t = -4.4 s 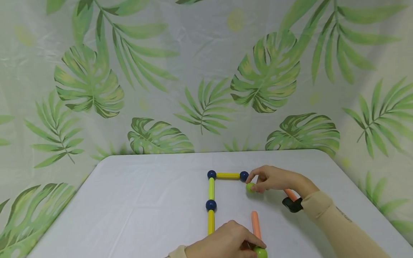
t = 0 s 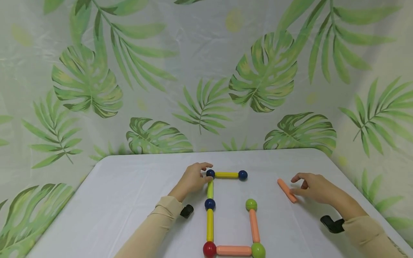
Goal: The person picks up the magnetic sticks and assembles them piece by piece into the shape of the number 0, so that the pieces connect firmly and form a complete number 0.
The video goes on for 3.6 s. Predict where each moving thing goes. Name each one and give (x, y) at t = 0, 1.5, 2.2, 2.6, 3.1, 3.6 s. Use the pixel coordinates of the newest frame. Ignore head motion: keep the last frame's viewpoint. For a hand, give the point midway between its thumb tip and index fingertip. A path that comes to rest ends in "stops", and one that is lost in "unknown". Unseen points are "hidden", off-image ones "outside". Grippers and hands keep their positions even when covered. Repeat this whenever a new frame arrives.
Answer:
salmon-orange magnetic stick: (287, 191) (271, 183) (251, 185) (247, 187) stops
right hand: (293, 185) (275, 187) (253, 189) (250, 191) stops

